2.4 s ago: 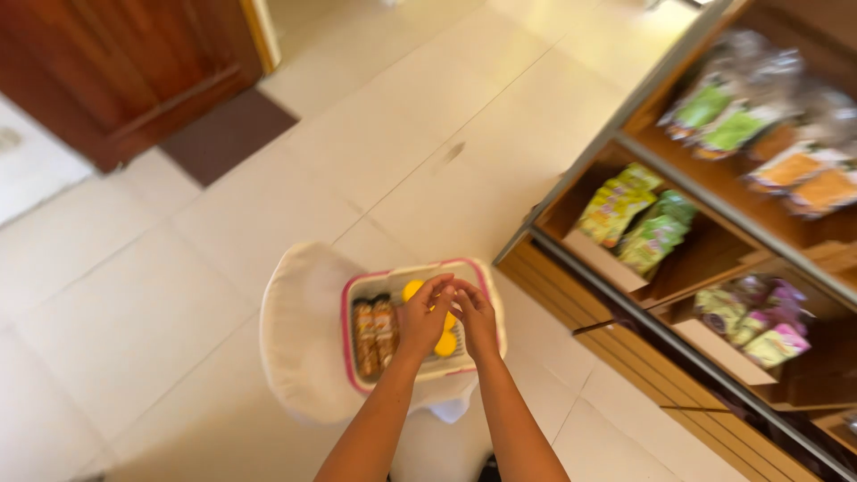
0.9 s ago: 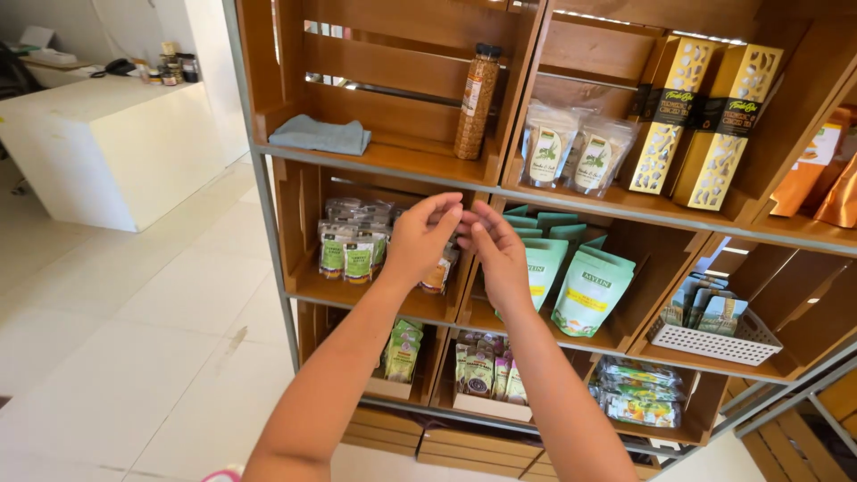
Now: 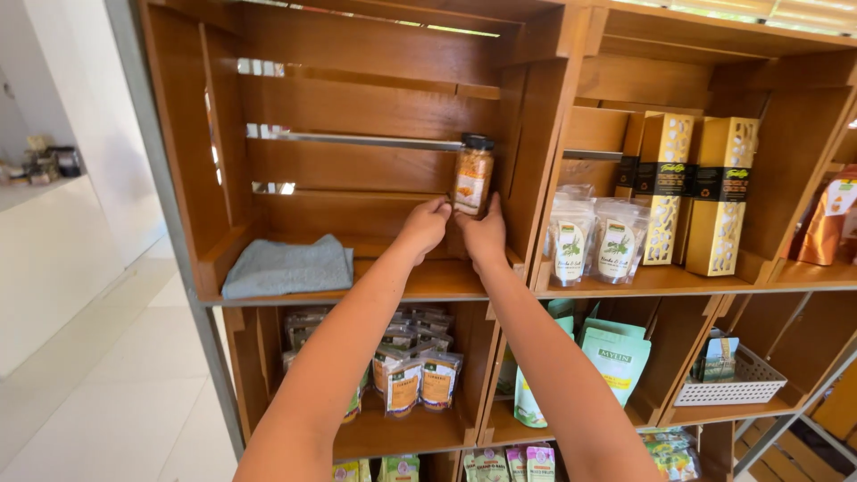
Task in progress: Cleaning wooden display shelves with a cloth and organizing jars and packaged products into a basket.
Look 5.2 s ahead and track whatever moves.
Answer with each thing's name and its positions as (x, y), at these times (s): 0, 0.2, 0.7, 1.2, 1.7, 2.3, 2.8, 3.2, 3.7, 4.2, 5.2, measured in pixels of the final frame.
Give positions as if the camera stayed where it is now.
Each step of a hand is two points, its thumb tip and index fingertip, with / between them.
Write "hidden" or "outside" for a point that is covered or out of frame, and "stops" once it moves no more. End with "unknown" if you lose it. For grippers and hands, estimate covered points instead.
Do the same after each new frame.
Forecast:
tall black-lidded snack jar with orange and white label: (471, 187) (467, 190) (454, 206) (453, 214) (465, 220) (579, 327) outside outside outside outside outside
tall black-lidded clear jar of mixed nuts: hidden hidden (436, 179) (426, 207) (430, 218) (569, 353) outside outside hidden outside outside
left hand: (450, 206)/(446, 200) (450, 205)/(450, 202) (430, 200)/(427, 199) (426, 212)/(420, 211) (440, 222)/(420, 214) (525, 331)/(470, 302) outside/(490, 464) outside outside outside outside
right hand: (454, 216)/(497, 195) (442, 209)/(475, 192) (428, 226)/(446, 212) (435, 229)/(446, 216) (445, 236)/(448, 216) (527, 316)/(512, 311) (538, 469)/(515, 450) outside outside outside outside

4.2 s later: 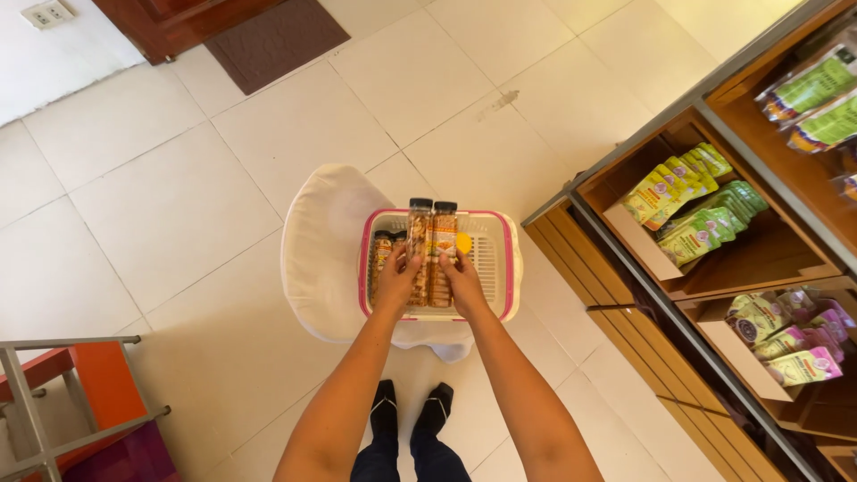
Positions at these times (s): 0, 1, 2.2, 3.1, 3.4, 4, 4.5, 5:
tall black-lidded snack jar with orange and white label: (442, 253) (413, 265) (400, 271) stops
tall black-lidded clear jar of mixed nuts: (418, 250) (395, 264) (380, 273) stops
pink cloth: hidden (431, 259) (416, 258) hidden hidden (435, 261) (478, 263) (779, 309)
left hand: (421, 256)/(405, 246) (391, 279)/(383, 267) (424, 265)/(428, 272) (435, 266)/(435, 267) (431, 259)/(431, 262) (434, 262)/(432, 264) (481, 246)/(478, 238) (847, 309)/(805, 260)
right hand: (440, 252)/(453, 246) (409, 272)/(420, 268) (449, 260)/(435, 263) (451, 261)/(437, 263) (457, 269)/(442, 270) (451, 264)/(442, 259) (459, 272)/(485, 243) (789, 313)/(775, 285)

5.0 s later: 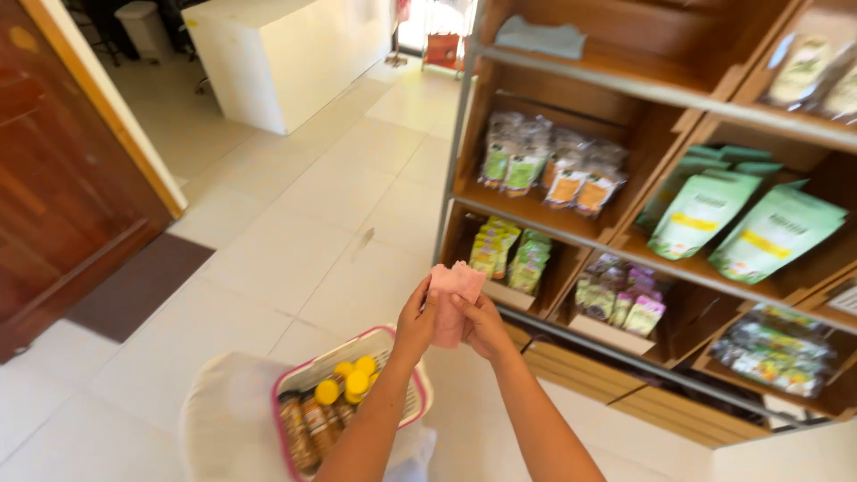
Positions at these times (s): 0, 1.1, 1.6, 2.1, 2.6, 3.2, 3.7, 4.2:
pink cloth: (453, 300) (604, 242) (575, 218) (567, 208) (557, 224) stops
blue-grey cloth: (540, 37) (540, 37) (540, 37) (540, 37) (540, 37) (541, 43) outside outside
left hand: (436, 289)/(433, 276) (610, 219)/(604, 203) (559, 193)/(562, 184) (560, 193)/(563, 190) (629, 31)/(626, 30) (552, 43)/(544, 40) outside outside
right hand: (455, 300)/(456, 290) (643, 213)/(645, 214) (618, 197)/(624, 199) (598, 196)/(588, 192) (680, 28)/(669, 17) (577, 40)/(580, 16) outside outside

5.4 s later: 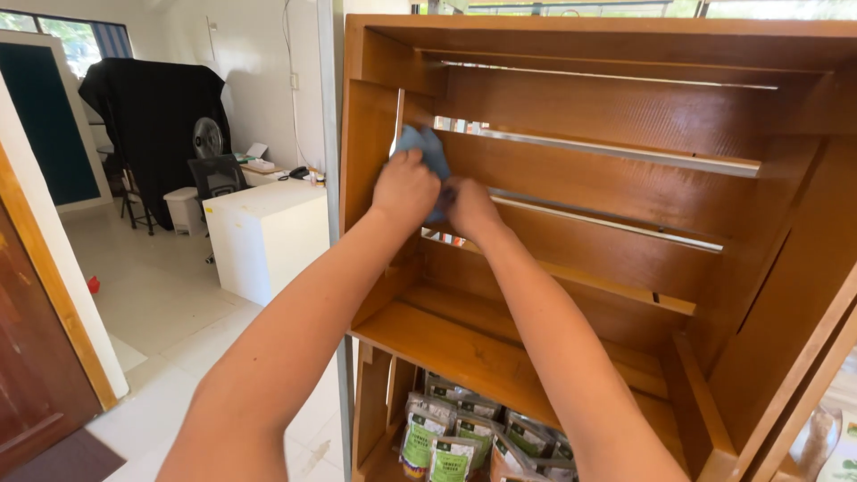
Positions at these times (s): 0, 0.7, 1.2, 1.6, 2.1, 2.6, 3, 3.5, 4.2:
blue-grey cloth: (423, 161) (470, 307) (444, 348) (428, 368) (526, 398) (537, 347) (564, 325) (618, 339) (676, 308)
left hand: (428, 179)/(425, 183) (457, 310)/(464, 303) (424, 341)/(443, 345) (421, 370)/(446, 350) (522, 389)/(540, 388) (522, 341)/(526, 344) (540, 325)/(542, 323) (617, 343)/(612, 341) (645, 307)/(665, 299)
right hand: (441, 207)/(438, 195) (504, 311)/(498, 304) (463, 376)/(456, 350) (442, 378)/(436, 363) (556, 408)/(549, 399) (574, 375)/(563, 339) (636, 401)/(654, 329) (725, 478)/(794, 432) outside/(779, 469)

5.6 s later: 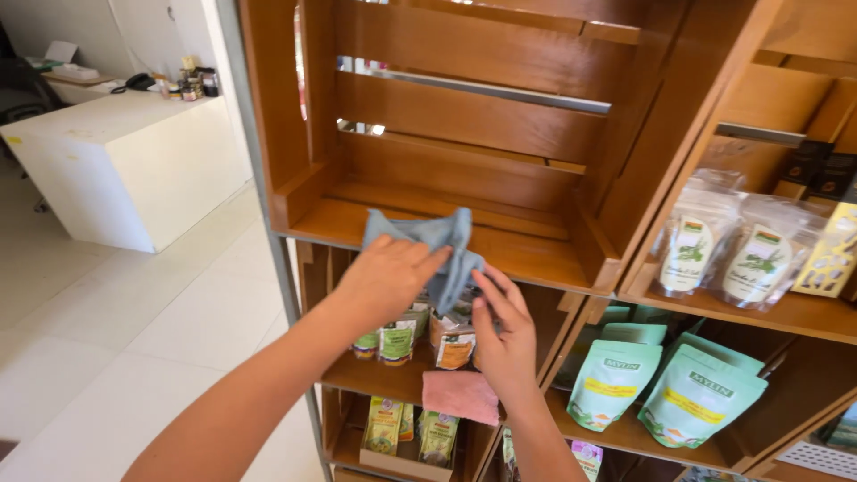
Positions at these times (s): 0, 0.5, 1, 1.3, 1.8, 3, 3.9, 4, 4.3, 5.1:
blue-grey cloth: (431, 246) (295, 201) (410, 239) (551, 268) (666, 309) outside outside outside outside outside
left hand: (424, 276)/(445, 245) (305, 231)/(323, 207) (420, 264)/(432, 245) (558, 296)/(576, 278) (655, 330)/(679, 308) outside outside outside outside outside
right hand: (475, 305)/(472, 277) (369, 294)/(370, 252) (474, 294)/(481, 260) (597, 322)/(616, 285) (678, 371)/(700, 329) outside outside outside outside outside

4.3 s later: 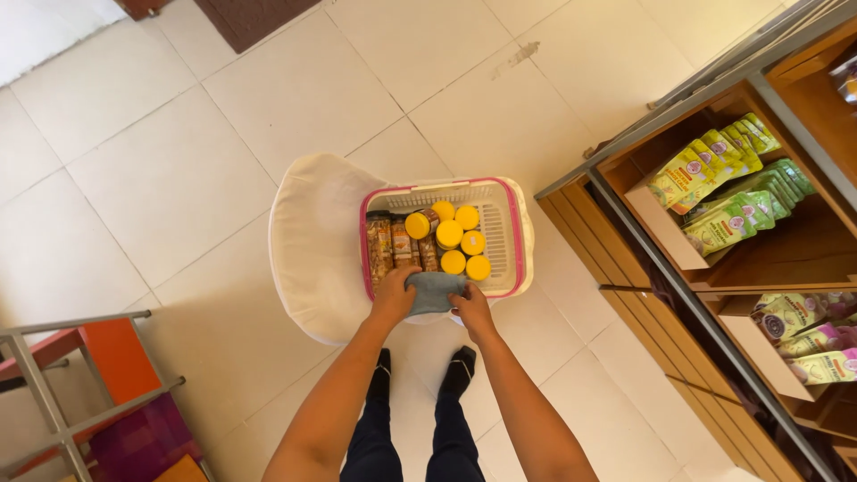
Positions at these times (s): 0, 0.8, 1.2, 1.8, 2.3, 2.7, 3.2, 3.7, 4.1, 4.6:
pink cloth: outside outside outside outside outside outside outside (789, 295) (638, 219) (447, 241)
blue-grey cloth: (434, 292) (407, 288) stops
left hand: (410, 288)/(421, 269) (505, 288)/(514, 282) (796, 376)/(816, 373) outside outside outside outside outside (791, 358)/(771, 301) (471, 305)/(439, 249)
right hand: (448, 295)/(456, 283) (507, 290)/(508, 276) (784, 358)/(799, 340) outside outside outside outside outside (697, 272)/(700, 236) (469, 260)/(472, 250)

